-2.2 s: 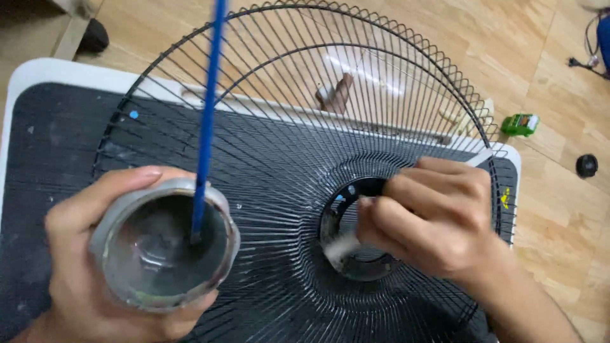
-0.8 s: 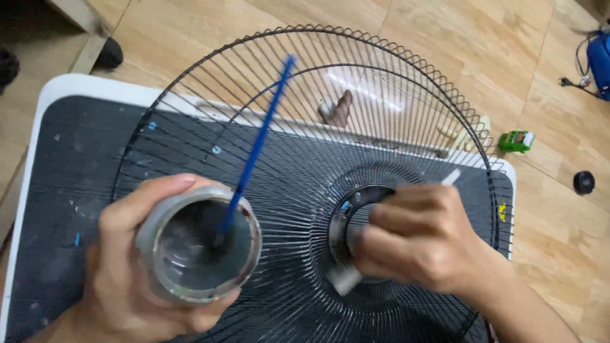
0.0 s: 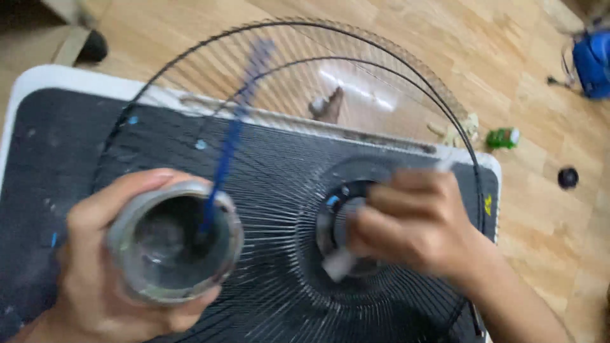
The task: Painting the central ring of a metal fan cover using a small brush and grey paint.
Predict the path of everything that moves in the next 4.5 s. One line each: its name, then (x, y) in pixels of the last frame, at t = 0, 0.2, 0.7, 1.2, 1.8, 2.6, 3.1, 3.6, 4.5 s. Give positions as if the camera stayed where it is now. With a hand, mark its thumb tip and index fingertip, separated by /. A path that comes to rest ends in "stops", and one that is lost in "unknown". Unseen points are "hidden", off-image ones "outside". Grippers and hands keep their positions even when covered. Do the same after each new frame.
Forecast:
glass jar of grey paint: (175, 242) (172, 244) (171, 240) (172, 245) (176, 247) (177, 248) (159, 244) (127, 252) (167, 246)
thin blue paintbrush: (233, 141) (209, 144) (217, 139) (207, 142) (223, 150) (226, 158) (154, 159) (94, 176) (165, 150)
white toothbrush: (389, 217) (393, 211) (406, 224) (399, 194) (388, 225) (397, 169) (499, 255) (478, 273) (436, 233)
left hand: (219, 293)/(152, 177) (218, 285)/(144, 174) (216, 290)/(142, 172) (214, 294)/(145, 175) (217, 294)/(150, 181) (218, 293)/(156, 178) (192, 269)/(155, 187) (134, 257)/(161, 200) (206, 293)/(152, 182)
right hand: (342, 219)/(382, 230) (326, 236)/(372, 233) (345, 249)/(377, 243) (333, 202)/(360, 212) (327, 256)/(378, 241) (319, 201)/(369, 192) (482, 242)/(490, 263) (429, 279)/(408, 254) (405, 235)/(376, 198)

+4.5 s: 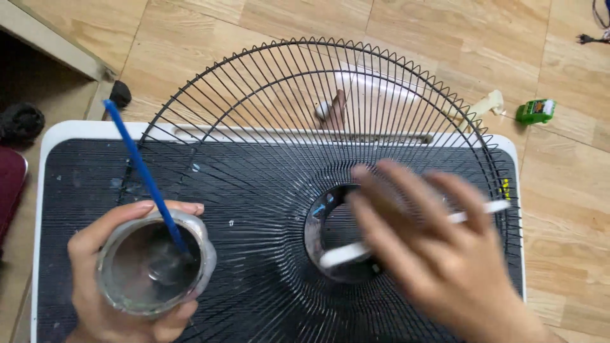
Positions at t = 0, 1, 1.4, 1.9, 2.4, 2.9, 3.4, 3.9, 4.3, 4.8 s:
glass jar of grey paint: (156, 263) (141, 259) (147, 264) (150, 273) (173, 300) (147, 322) (153, 320) (140, 318) (148, 306) (149, 306)
thin blue paintbrush: (148, 179) (143, 169) (150, 168) (163, 180) (283, 296) (238, 292) (251, 328) (242, 315) (249, 303) outside
white toothbrush: (415, 232) (492, 331) (576, 342) outside outside outside (224, 332) (201, 336) (195, 336) (193, 338)
black wire fan cover: (352, 232) (343, 221) stops
left hand: (192, 304)/(142, 208) (183, 301)/(123, 211) (182, 312)/(148, 210) (188, 319)/(139, 220) (213, 326)/(143, 267) outside/(109, 314) (183, 320)/(163, 322) (183, 298)/(161, 314) (202, 308)/(154, 294) (202, 301)/(155, 296)
right hand: (383, 235)/(353, 201) outside/(492, 329) outside/(583, 337) outside/(501, 338) (378, 337)/outside outside/(197, 329) (225, 328)/(236, 332) (211, 329)/(225, 331) (196, 322)/outside (181, 342)/outside

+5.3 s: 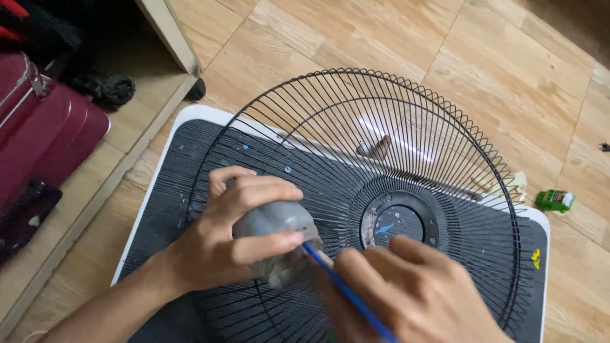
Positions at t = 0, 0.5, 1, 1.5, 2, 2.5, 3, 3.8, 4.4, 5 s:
glass jar of grey paint: (276, 240) (273, 240) (273, 239) (271, 230) (270, 230) (270, 233) (267, 239) (260, 219) (238, 214) (246, 202)
thin blue paintbrush: (338, 284) (321, 291) (338, 281) (348, 263) (354, 254) (360, 254) (356, 271) (349, 238) (315, 191) (316, 176)
white toothbrush: (326, 261) (311, 274) (323, 262) (314, 260) (308, 265) (308, 259) (306, 262) (302, 254) (329, 259) (374, 225)
left hand: (295, 243)/(295, 244) (293, 240)/(294, 244) (297, 241)/(292, 235) (302, 245)/(290, 232) (305, 249)/(288, 223) (299, 243)/(289, 233) (295, 238)/(298, 246) (294, 250)/(264, 199) (279, 247)/(238, 175) (284, 235)/(244, 166)
right hand: (311, 276)/(348, 302) (308, 272)/(353, 304) (309, 271)/(343, 293) (307, 272)/(323, 288) (313, 261)/(304, 254) (300, 256)/(319, 280) (295, 259)/(324, 293) (335, 275)/(308, 246) (359, 264)/(327, 247) (414, 232)/(380, 217)

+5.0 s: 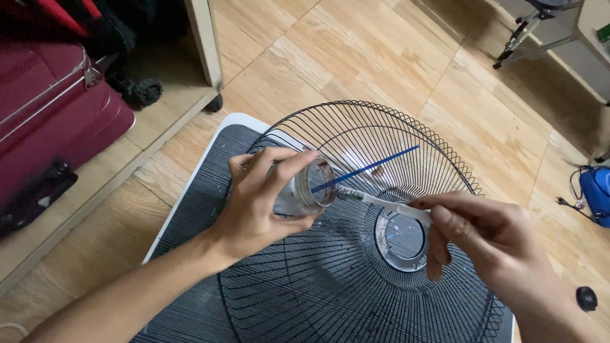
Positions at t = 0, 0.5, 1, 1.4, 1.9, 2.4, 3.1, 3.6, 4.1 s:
glass jar of grey paint: (301, 186) (295, 185) (297, 187) (288, 178) (285, 177) (282, 172) (285, 172) (311, 190) (320, 208)
thin blue paintbrush: (360, 171) (351, 194) (371, 194) (366, 170) (358, 178) (332, 135) (336, 137) (363, 153) (371, 184)
white toothbrush: (405, 210) (340, 205) (347, 215) (338, 198) (337, 197) (374, 204) (396, 201) (503, 268) (492, 220)
left hand: (322, 219)/(311, 154) (322, 205)/(311, 166) (323, 202)/(314, 169) (313, 195)/(300, 155) (310, 195)/(290, 148) (310, 194)/(279, 141) (305, 195)/(282, 142) (332, 219)/(311, 153) (334, 242)/(328, 176)
right hand: (437, 213)/(409, 205) (349, 213)/(331, 196) (360, 216)/(325, 203) (350, 204)/(314, 194) (350, 200)/(314, 189) (401, 211)/(371, 198) (425, 206)/(400, 193) (515, 306)/(509, 266) (492, 236)/(488, 232)

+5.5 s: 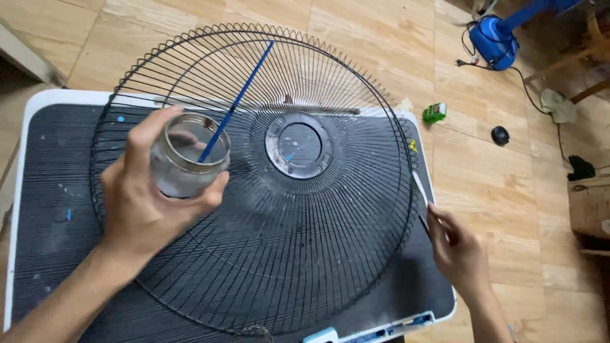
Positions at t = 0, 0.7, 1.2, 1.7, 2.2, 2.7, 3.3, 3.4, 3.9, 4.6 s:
glass jar of grey paint: (191, 154) (194, 156) (205, 156) (206, 158) (203, 156) (201, 157) (200, 157) (202, 156) (213, 154) (213, 162)
thin blue paintbrush: (235, 103) (238, 104) (248, 109) (250, 112) (246, 109) (246, 111) (243, 111) (245, 110) (251, 107) (255, 119)
white toothbrush: (427, 202) (419, 206) (413, 218) (413, 185) (434, 138) (401, 222) (421, 206) (422, 183) (420, 190) (415, 204)
black wire fan cover: (298, 145) (298, 145) (304, 155) (303, 146) stops
left hand: (229, 183)/(171, 114) (229, 189)/(176, 117) (241, 186)/(190, 118) (240, 185)/(192, 120) (237, 182)/(187, 118) (235, 183)/(185, 118) (234, 181)/(185, 119) (234, 184)/(184, 120) (245, 180)/(196, 119) (245, 180)/(197, 126)
right hand: (429, 217)/(425, 211) (419, 222)/(420, 207) (410, 238)/(411, 222) (412, 202)/(410, 198) (438, 144)/(426, 149) (417, 232)/(403, 229) (421, 222)/(418, 210) (419, 198)/(417, 190) (420, 203)/(417, 198) (415, 220)/(412, 208)

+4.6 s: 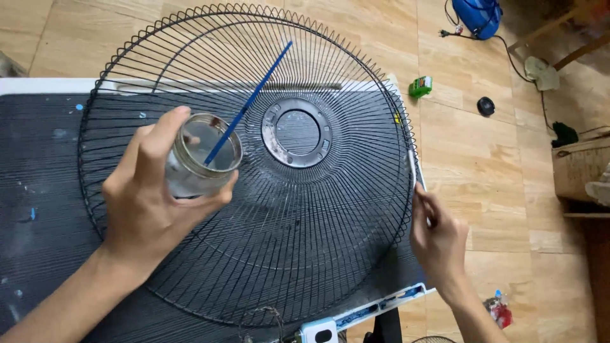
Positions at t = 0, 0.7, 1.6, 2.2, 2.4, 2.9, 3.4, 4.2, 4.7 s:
glass jar of grey paint: (203, 155) (209, 155) (214, 150) (212, 156) (201, 151) (190, 150) (190, 150) (189, 162) (191, 157)
thin blue paintbrush: (247, 105) (255, 106) (260, 105) (262, 115) (253, 108) (242, 110) (237, 112) (238, 125) (235, 124)
white toothbrush: (416, 186) (411, 119) (423, 238) (417, 158) (356, 153) (307, 164) (311, 149) (300, 154) (302, 157)
left hand: (240, 174)/(182, 117) (239, 172)/(189, 120) (241, 166)/(188, 113) (243, 181)/(190, 121) (233, 172)/(179, 113) (228, 170)/(167, 110) (227, 168)/(168, 109) (228, 175)/(160, 122) (226, 178)/(162, 118)
right hand: (416, 202)/(413, 191) (413, 127)/(407, 126) (420, 258)/(416, 240) (421, 158)/(417, 156) (370, 167)/(356, 160) (326, 172)/(307, 154) (329, 159)/(309, 142) (323, 158)/(304, 139) (333, 145)/(314, 125)

